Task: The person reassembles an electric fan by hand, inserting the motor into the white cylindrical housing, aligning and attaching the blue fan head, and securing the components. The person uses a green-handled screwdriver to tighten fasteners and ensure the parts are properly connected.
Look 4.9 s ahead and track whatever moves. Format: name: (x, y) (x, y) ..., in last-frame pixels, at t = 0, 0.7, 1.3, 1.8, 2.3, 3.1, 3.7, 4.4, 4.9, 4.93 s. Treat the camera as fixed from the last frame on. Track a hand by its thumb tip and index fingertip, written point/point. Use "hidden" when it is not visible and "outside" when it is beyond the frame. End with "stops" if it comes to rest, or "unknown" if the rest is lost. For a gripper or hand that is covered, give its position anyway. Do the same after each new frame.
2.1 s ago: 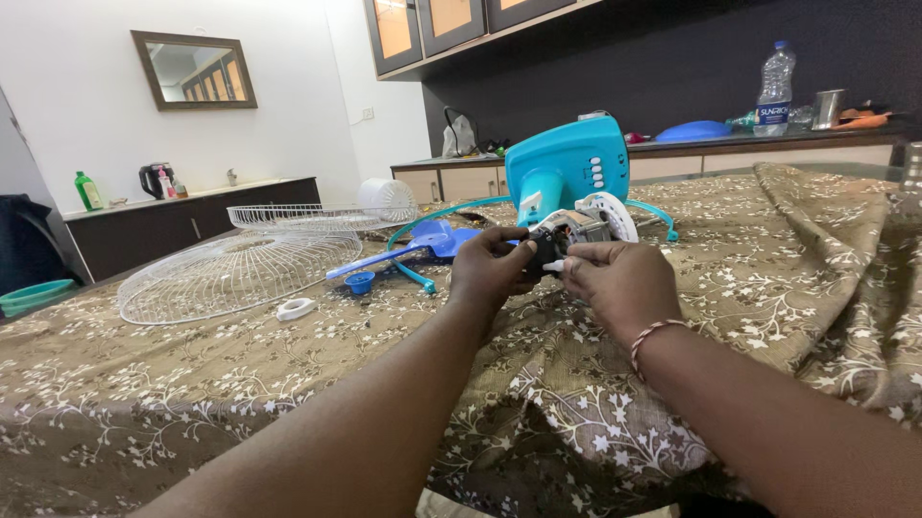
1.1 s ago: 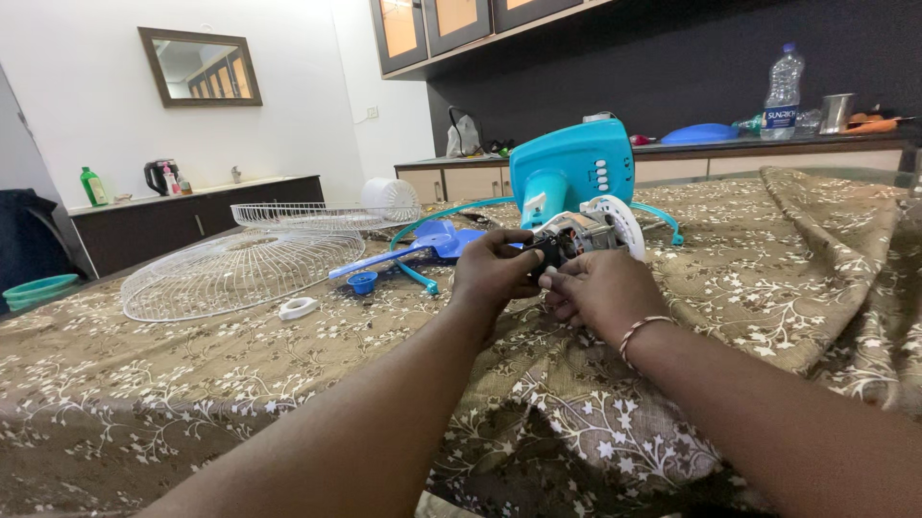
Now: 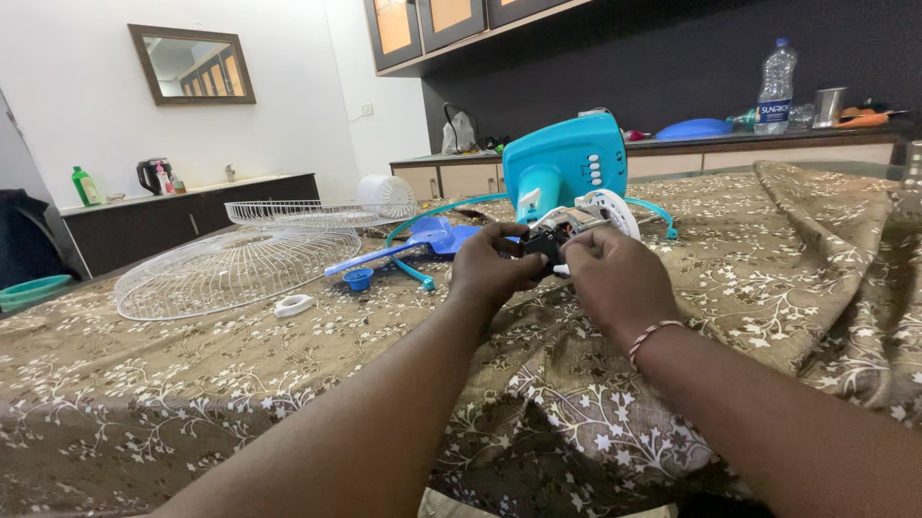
small white plastic pin: (560, 269) (559, 257) (525, 273) (548, 268) (546, 265) (547, 264) (548, 264) (543, 268) (552, 270) (553, 270)
black gearbox cover: (540, 250) (540, 255) (545, 233) (539, 232) (540, 235) (551, 240) (545, 244) (536, 251) stops
left hand: (542, 261)/(528, 233) (511, 242)/(527, 227) (533, 231)/(535, 229) (527, 227)/(525, 235) (528, 227)/(521, 243) (542, 238)/(536, 252) (541, 252)/(526, 249) (540, 257)/(527, 237) stops
right hand: (576, 249)/(570, 259) (564, 256)/(560, 264) (533, 256)/(543, 272) (556, 273)/(553, 281) (551, 268)/(554, 265) (552, 255)/(548, 254) (559, 256)/(558, 254) (556, 257)/(571, 259) (559, 253)/(557, 254) (558, 251)/(558, 252)

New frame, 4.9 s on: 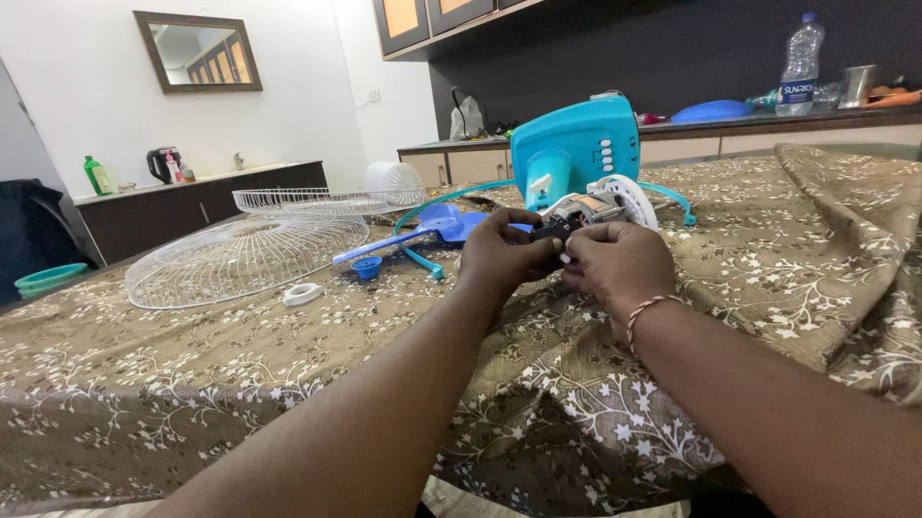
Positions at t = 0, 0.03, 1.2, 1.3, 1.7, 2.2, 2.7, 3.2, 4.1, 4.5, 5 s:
right hand: (572, 240)/(569, 241) (571, 238)/(571, 239) (564, 234)/(575, 233) (562, 235)/(570, 235) (563, 235)/(570, 229) (570, 234)/(579, 218) (571, 227)/(577, 219) (569, 229)/(575, 226) (568, 227)/(571, 220) (569, 226)/(583, 228) (580, 232)/(594, 225)

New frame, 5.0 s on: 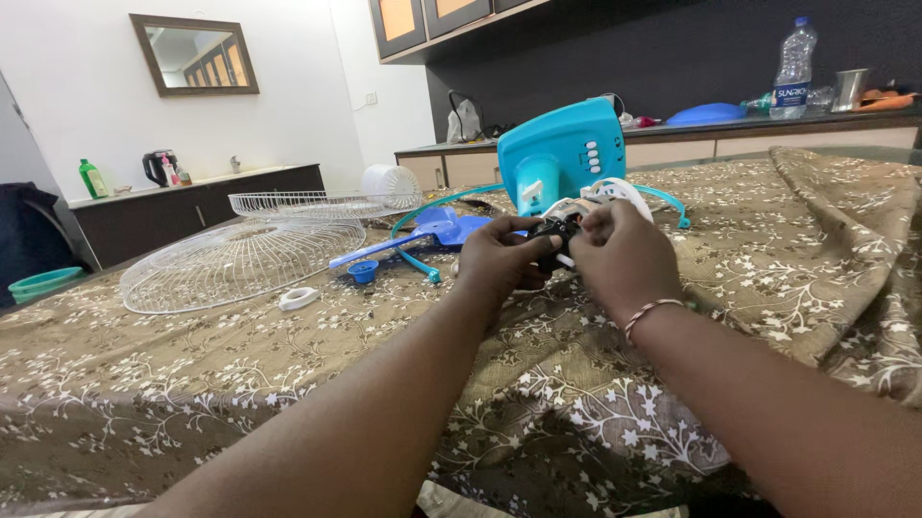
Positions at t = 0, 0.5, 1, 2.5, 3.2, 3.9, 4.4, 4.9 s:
small white plastic pin: (565, 260) (563, 262) (562, 262) (562, 253) (569, 241) (579, 231) (577, 236) (571, 242)
black gearbox cover: (550, 233) (546, 234) (543, 236) (546, 229) (551, 219) (564, 215) (557, 218) (551, 223)
left hand: (556, 241)/(541, 226) (554, 245)/(538, 228) (554, 247)/(537, 229) (560, 233)/(535, 217) (559, 224)/(542, 209) (542, 218)/(549, 201) (554, 227)/(541, 205) (557, 223)/(543, 209)
right hand: (575, 234)/(588, 227) (567, 234)/(573, 228) (562, 234)/(570, 220) (577, 243)/(595, 217) (554, 245)/(578, 207) (562, 242)/(590, 221) (560, 242)/(580, 214) (558, 253)/(576, 225)

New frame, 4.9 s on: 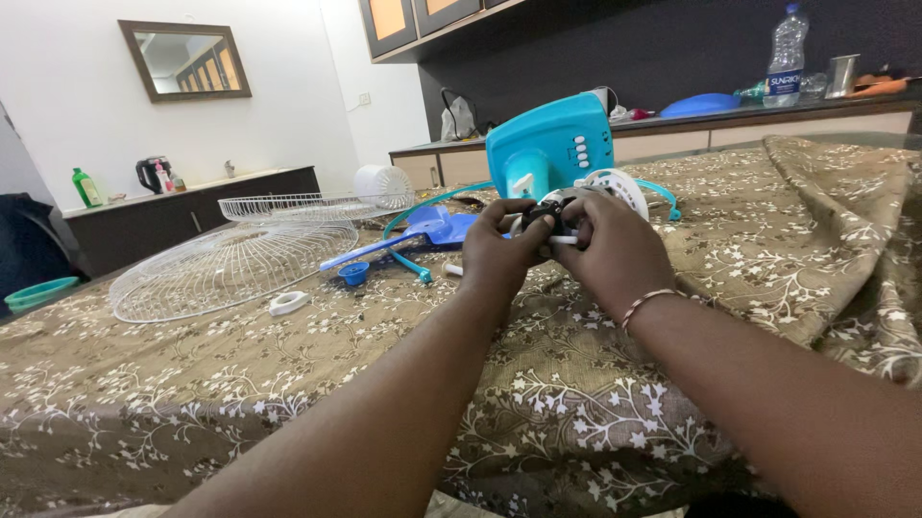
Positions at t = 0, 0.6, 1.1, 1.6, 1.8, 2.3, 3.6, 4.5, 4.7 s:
metal fan motor with white mounting plate: (594, 193) (591, 214) (593, 208) (590, 209) (587, 208) (582, 209) (587, 210) (577, 224) (568, 216)
small white plastic pin: (563, 239) (558, 237) (560, 242) (559, 241) (558, 242) (555, 244) (558, 246) (552, 268) (550, 268)
black gearbox cover: (542, 220) (540, 219) (543, 224) (538, 224) (537, 223) (536, 225) (538, 227) (536, 250) (535, 256)
green-handled screwdriver: hidden (613, 281) (605, 238) (596, 236) (593, 234) (582, 226) (585, 232) stops
left hand: (548, 221)/(535, 207) (544, 219)/(532, 206) (546, 224)/(532, 211) (547, 224)/(533, 211) (545, 224)/(531, 212) (544, 228)/(531, 216) (542, 226)/(529, 215) (535, 253)/(521, 240) (519, 254)/(509, 244)
right hand: (550, 251)/(567, 221) (635, 289)/(650, 291) (603, 243)/(616, 246) (600, 238)/(613, 239) (604, 233)/(607, 260) (584, 226)/(606, 240) (597, 225)/(584, 239) (590, 243)/(601, 263) (595, 243)/(602, 253)

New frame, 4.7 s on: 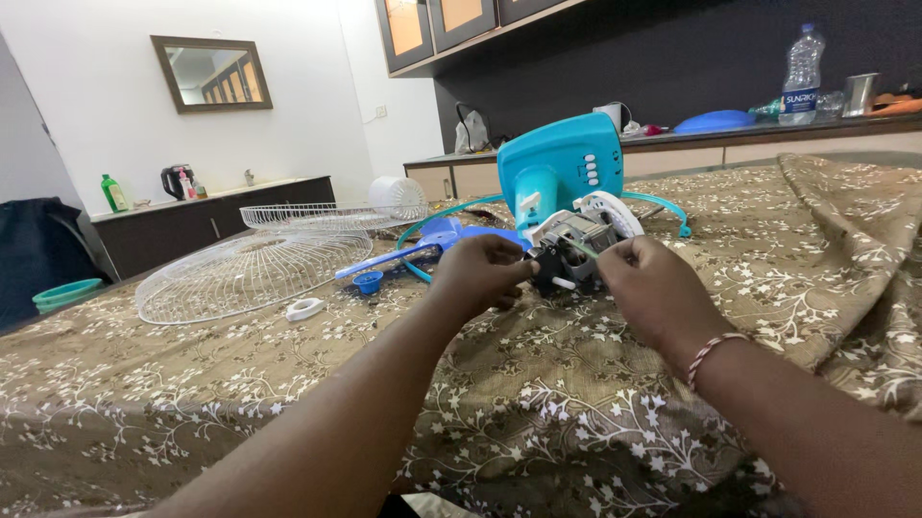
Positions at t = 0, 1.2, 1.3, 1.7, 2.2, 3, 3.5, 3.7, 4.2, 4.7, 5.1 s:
green-handled screwdriver: (591, 255) (552, 276) (565, 266) (573, 258) (563, 263) (495, 319) stops
white wire fan grille with raised rim: (331, 217) (331, 217) (331, 217) (331, 217) (331, 217) (331, 217) (331, 217) (331, 217) (306, 208) (314, 220) (310, 213)
left hand: (528, 268)/(518, 258) (338, 309)/(332, 296) (340, 304)/(335, 294) (358, 292)/(350, 277) (355, 299)/(332, 289) (362, 245)/(341, 241) (379, 228)/(368, 186) (375, 240)/(364, 196) (358, 233)/(361, 229) (305, 230)/(293, 245) (408, 221)/(392, 185)
right hand: (602, 259)/(610, 269) (549, 293)/(552, 259) (561, 284)/(566, 256) (553, 276)/(564, 248) (553, 291)/(554, 270) (523, 339)/(483, 313) (516, 331)/(488, 308) (518, 328)/(489, 309) (507, 328)/(495, 319) (502, 322)/(493, 313) (507, 317)/(497, 315)

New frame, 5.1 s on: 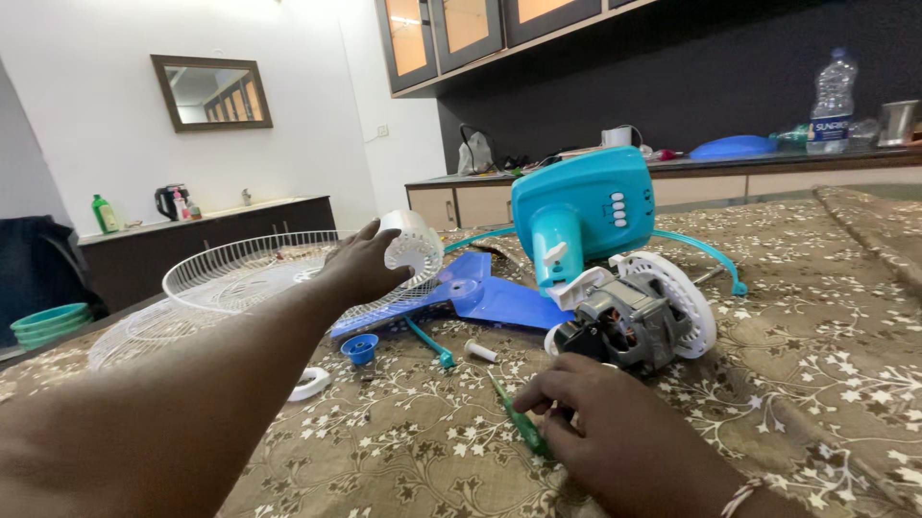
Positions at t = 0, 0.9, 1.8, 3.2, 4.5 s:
small white plastic pin: hidden hidden hidden (618, 371) (599, 366)
white cylindrical motor housing: (411, 245) (387, 226) (390, 229) (496, 307) (483, 301)
left hand: (413, 274)/(395, 230) (426, 266)/(403, 271) (375, 215)/(369, 211) (516, 328)/(460, 245) (520, 309)/(427, 210)
right hand: (541, 422)/(527, 413) (540, 423)/(525, 415) (539, 417)/(527, 411) (700, 289)/(683, 274) (677, 254)/(656, 264)

